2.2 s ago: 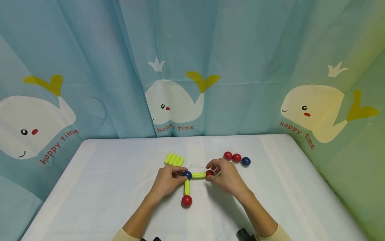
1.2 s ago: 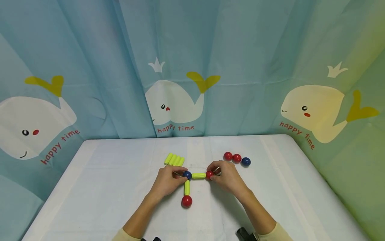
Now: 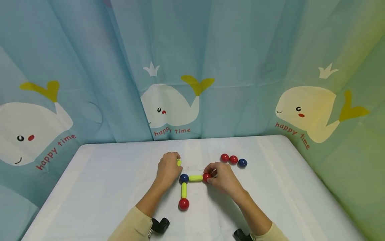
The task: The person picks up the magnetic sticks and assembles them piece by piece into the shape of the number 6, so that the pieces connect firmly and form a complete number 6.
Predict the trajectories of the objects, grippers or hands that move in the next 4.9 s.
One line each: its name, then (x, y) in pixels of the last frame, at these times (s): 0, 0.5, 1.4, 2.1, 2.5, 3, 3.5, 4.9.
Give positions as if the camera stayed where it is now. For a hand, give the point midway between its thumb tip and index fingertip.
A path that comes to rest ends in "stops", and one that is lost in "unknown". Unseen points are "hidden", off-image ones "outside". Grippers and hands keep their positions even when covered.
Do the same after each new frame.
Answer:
lime green magnetic stick: (179, 163) (181, 162) (180, 166) (175, 174) (175, 187) (182, 199) (183, 212) (184, 221)
left hand: (188, 164) (187, 164) (188, 166) (183, 175) (184, 184) (190, 197) (192, 209) (192, 217)

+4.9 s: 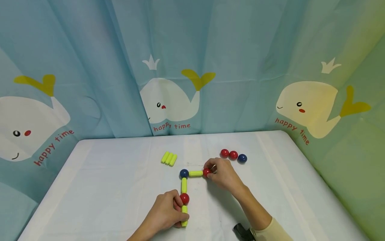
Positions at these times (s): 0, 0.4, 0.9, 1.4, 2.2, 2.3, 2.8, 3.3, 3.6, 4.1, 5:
left hand: (192, 213) (192, 212) (192, 212) (190, 209) (190, 175) (192, 173) (194, 174) (194, 174) (193, 172) stops
right hand: (212, 174) (212, 173) (213, 174) (213, 174) (213, 174) (213, 174) (213, 174) (216, 170) (229, 161) (248, 155) (249, 162)

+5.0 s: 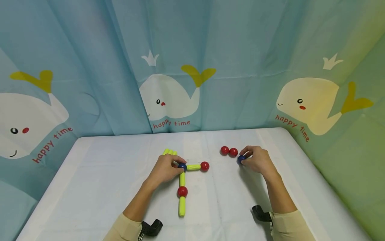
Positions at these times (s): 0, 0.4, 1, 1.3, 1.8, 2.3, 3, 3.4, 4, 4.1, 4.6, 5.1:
blue magnetic ball: (241, 160) (240, 160) (219, 171) (209, 184) (196, 201) (188, 213) (184, 221) stops
right hand: (249, 159) (247, 160) (227, 172) (215, 185) (202, 204) (195, 216) (190, 224) (191, 223) (190, 221) (191, 218) (203, 181) (212, 162)

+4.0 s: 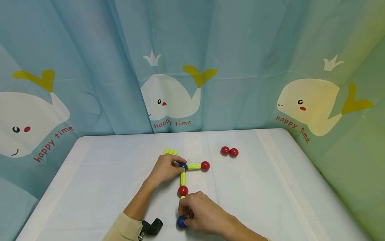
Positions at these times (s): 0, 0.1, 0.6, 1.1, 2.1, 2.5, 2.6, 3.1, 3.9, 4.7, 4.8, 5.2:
left hand: (193, 167) (193, 167) (193, 166) (193, 166) (193, 165) (185, 158) stops
right hand: (191, 221) (191, 218) (203, 181) (213, 162) (211, 165) stops

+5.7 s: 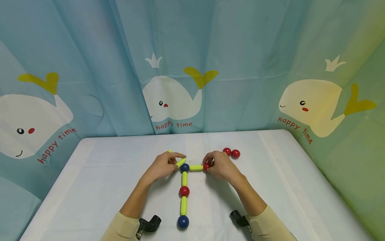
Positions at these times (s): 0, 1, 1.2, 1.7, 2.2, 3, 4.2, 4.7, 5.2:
lime green magnetic stick: (180, 163) (192, 172) (196, 177) (199, 186) (199, 190) stops
left hand: (188, 162) (201, 173) (204, 177) (208, 186) (208, 191) (209, 190) (203, 173) (190, 161) (182, 158)

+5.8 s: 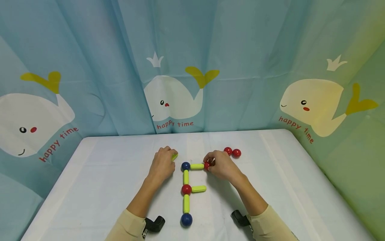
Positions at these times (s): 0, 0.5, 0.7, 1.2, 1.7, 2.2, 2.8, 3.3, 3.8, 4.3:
lime green magnetic stick: (174, 157) (175, 160) (175, 161) (177, 162) (177, 164) (182, 164) (194, 179) (201, 198) (202, 214) (203, 218)
left hand: (182, 159) (183, 162) (183, 163) (185, 162) (186, 164) (191, 165) (205, 181) (211, 198) (214, 214) (214, 218)

